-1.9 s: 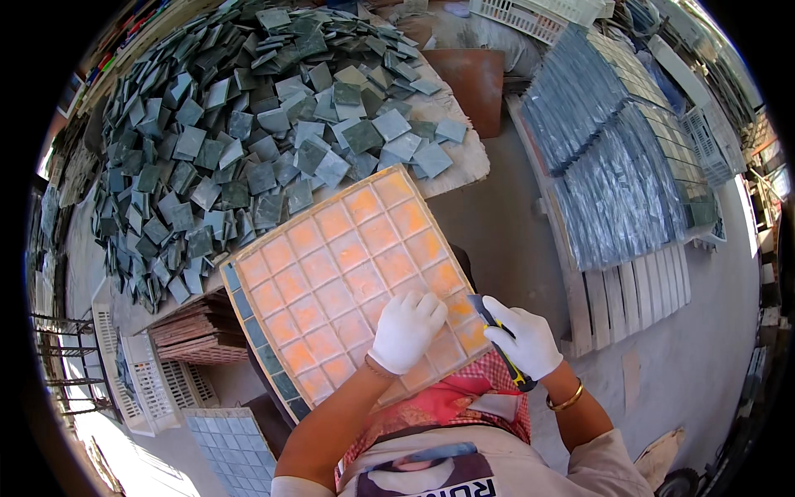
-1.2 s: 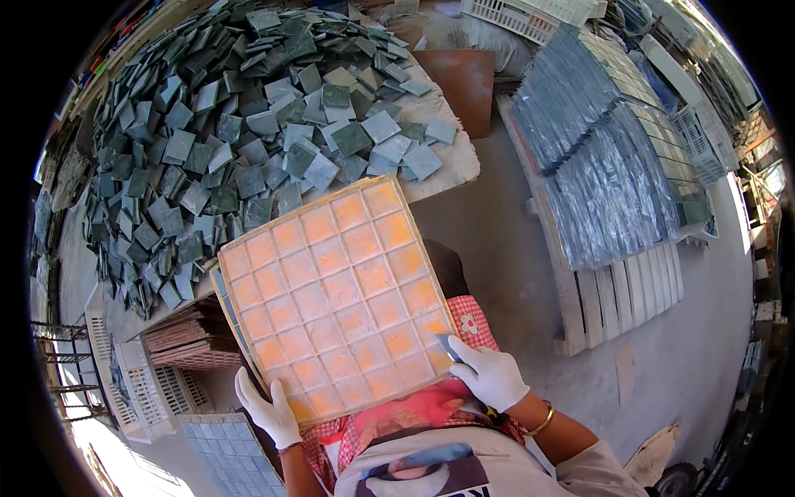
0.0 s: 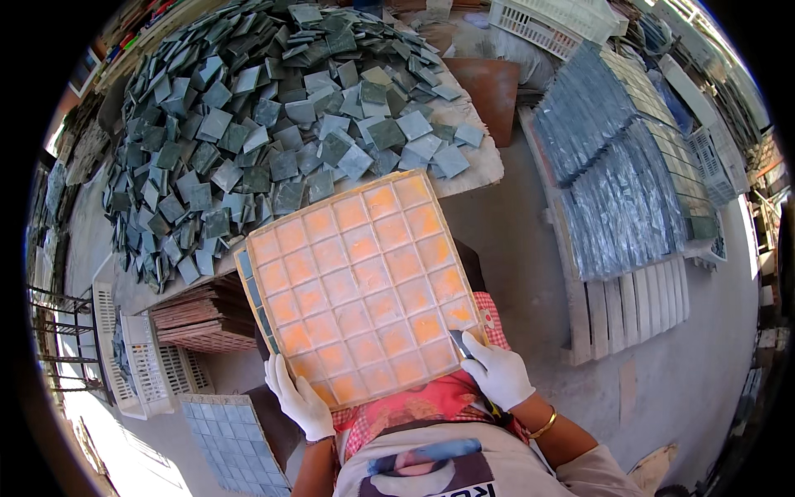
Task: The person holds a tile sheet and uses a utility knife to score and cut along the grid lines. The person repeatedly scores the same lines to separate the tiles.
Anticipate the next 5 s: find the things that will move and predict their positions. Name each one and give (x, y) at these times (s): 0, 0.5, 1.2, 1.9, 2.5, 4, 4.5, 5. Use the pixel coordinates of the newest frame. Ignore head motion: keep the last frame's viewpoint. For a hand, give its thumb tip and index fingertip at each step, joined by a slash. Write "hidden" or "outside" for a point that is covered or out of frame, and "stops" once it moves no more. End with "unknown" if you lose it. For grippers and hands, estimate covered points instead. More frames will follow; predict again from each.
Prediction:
yellow and black utility knife: (478, 376) (507, 356) (487, 364) (479, 368) (484, 365) (467, 375) (472, 373) (460, 378)
left hand: (297, 381)/(280, 357) (324, 391)/(305, 363) (328, 392)/(311, 365) (330, 388)/(313, 361) (332, 388)/(314, 362) (307, 364)/(273, 341) (332, 377)/(306, 351) (333, 377)/(311, 354)
right hand: (466, 363)/(465, 335) (491, 342)/(495, 314) (473, 351)/(473, 322) (463, 351)/(464, 324) (469, 347)/(469, 319) (450, 368)/(447, 338) (455, 362)/(450, 335) (439, 372)/(431, 342)

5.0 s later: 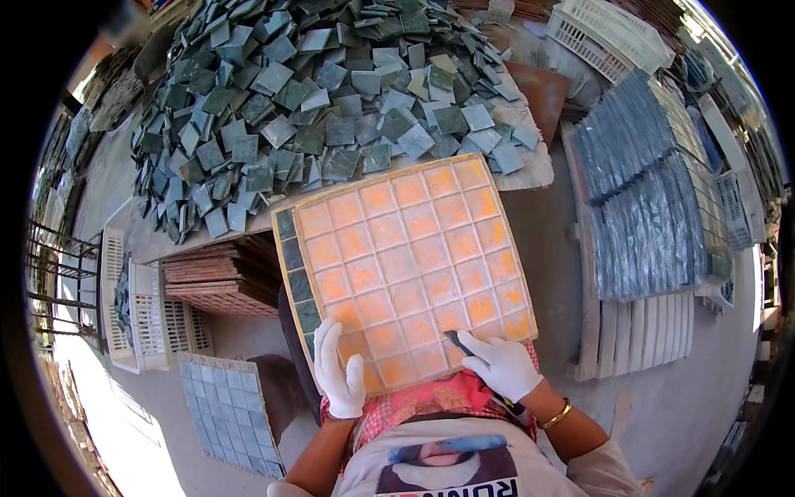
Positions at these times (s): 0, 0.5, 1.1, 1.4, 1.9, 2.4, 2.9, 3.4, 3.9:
yellow and black utility knife: (483, 373) (484, 374) (533, 356) (528, 351) (474, 334) (451, 337) (433, 354) (428, 359) (435, 359)
left hand: (359, 355)/(338, 328) (368, 356)/(346, 331) (460, 342)/(461, 335) (443, 347)/(442, 344) (334, 364)/(310, 342) (342, 361)/(330, 343) (338, 360)/(334, 341) (340, 360)/(335, 341) (350, 355)/(335, 339)
right hand: (463, 364)/(460, 333) (466, 361)/(462, 331) (524, 342)/(531, 311) (517, 337)/(522, 305) (453, 332)/(437, 306) (435, 342)/(411, 316) (413, 357)/(393, 334) (413, 366)/(388, 348) (423, 370)/(397, 349)

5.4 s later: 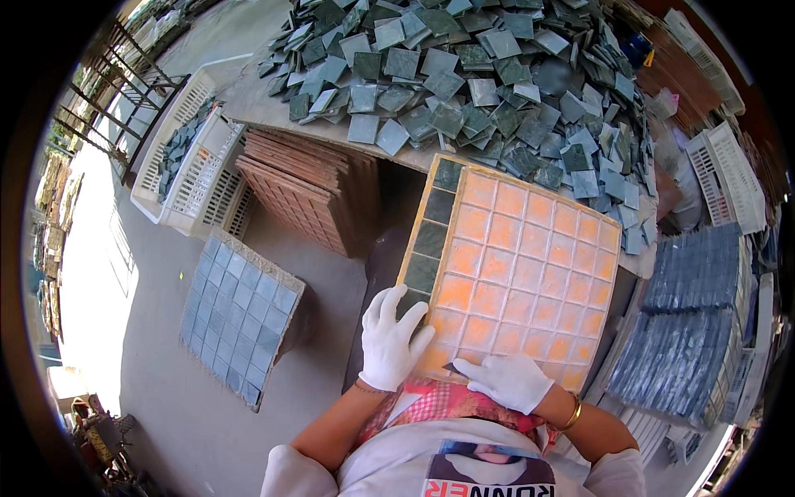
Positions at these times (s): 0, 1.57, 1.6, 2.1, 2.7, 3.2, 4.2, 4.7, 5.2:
yellow and black utility knife: (491, 386) (543, 382) (543, 381) (532, 400) (540, 383) (530, 399) (528, 356) (520, 355) (535, 331)
left hand: (428, 330)/(424, 309) (415, 329)/(412, 309) (415, 329)/(412, 309) (412, 330)/(409, 311) (411, 328)/(409, 310) (411, 328)/(410, 308) (417, 329)/(414, 309) stops
right hand: (471, 388)/(459, 362) (528, 382)/(518, 356) (527, 382)/(517, 356) (518, 399)/(508, 375) (525, 383)/(517, 358) (516, 404)/(504, 378) (509, 352)/(500, 325) (506, 339)/(505, 310) (517, 327)/(503, 301)

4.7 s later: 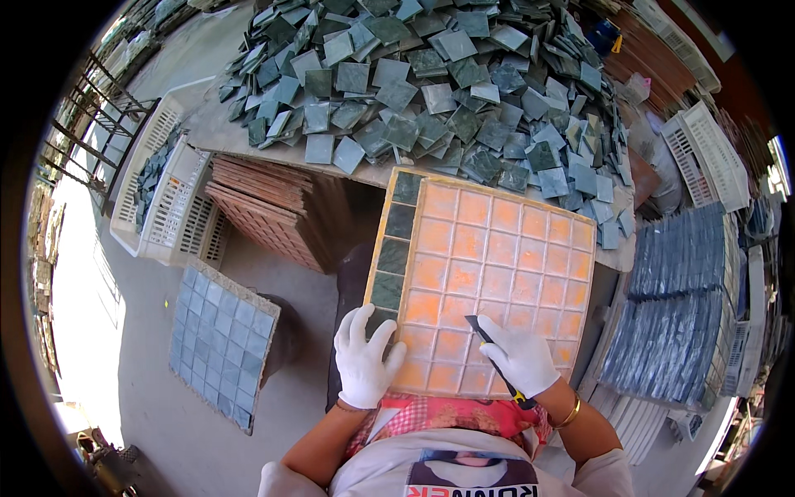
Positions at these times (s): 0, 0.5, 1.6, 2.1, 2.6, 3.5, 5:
yellow and black utility knife: (499, 362) (513, 337) (483, 370) (472, 373) (472, 372) (461, 374) (456, 367)
right hand: (484, 347)/(481, 317) (495, 333)/(478, 308) (468, 348)/(476, 318) (459, 347)/(466, 317) (459, 347)/(468, 319) (446, 350)/(456, 315) (459, 374)/(461, 336)

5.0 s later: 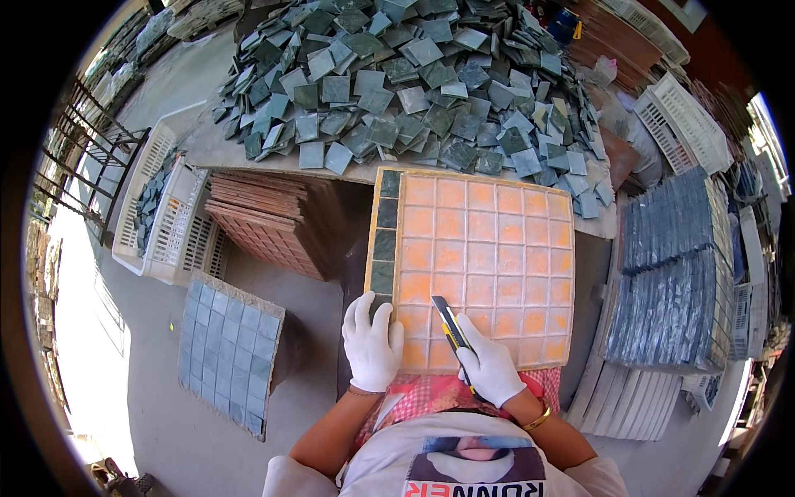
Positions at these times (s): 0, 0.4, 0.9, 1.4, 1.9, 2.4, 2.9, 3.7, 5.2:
yellow and black utility knife: (460, 345) (480, 341) (494, 342) (451, 340) (438, 338) (431, 339) (445, 344) (450, 346) (436, 346)
left hand: (393, 323)/(390, 309) (406, 322)/(402, 307) (431, 305)/(428, 303) (397, 331)/(390, 336) (372, 325)/(373, 312) (390, 350)/(385, 324) (402, 356)/(399, 332) (405, 354)/(403, 332) (410, 345)/(402, 331)
right hand: (463, 352)/(461, 315) (481, 345)/(485, 308) (497, 350)/(501, 311) (455, 345)/(452, 307) (439, 343)/(438, 305) (436, 345)/(433, 310) (452, 348)/(453, 311) (449, 353)/(448, 317) (438, 356)/(440, 317)

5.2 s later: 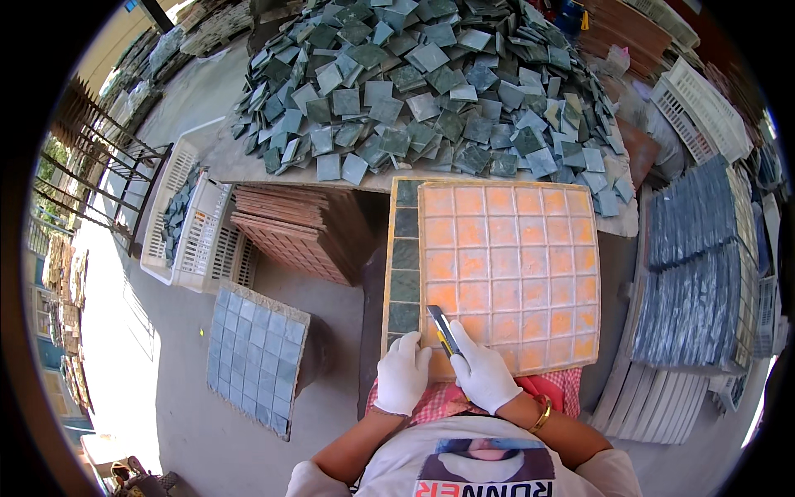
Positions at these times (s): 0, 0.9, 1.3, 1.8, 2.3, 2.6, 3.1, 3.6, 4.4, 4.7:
orange grid tile mould sheet: (513, 277) (529, 275) stops
yellow and black utility knife: (452, 350) (466, 354) (496, 353) (531, 331) (511, 317) (498, 323) (493, 323) (497, 320) (488, 327) (516, 322)
left hand: (427, 349)/(420, 336) (444, 352)/(445, 337) (459, 327)/(455, 315) (446, 323)/(447, 321) (445, 337)/(450, 322) (444, 337)/(449, 322) (446, 334)/(452, 322) (449, 334)/(454, 322) (448, 331)/(452, 322) (467, 298)/(466, 284)
right hand: (455, 359)/(456, 321) (465, 360)/(475, 323) (496, 354)/(505, 315) (532, 333)/(545, 295) (508, 327)/(518, 290) (496, 329)/(509, 292) (492, 327)/(503, 290) (495, 324)/(505, 288) (489, 332)/(498, 296) (516, 327)/(527, 289)

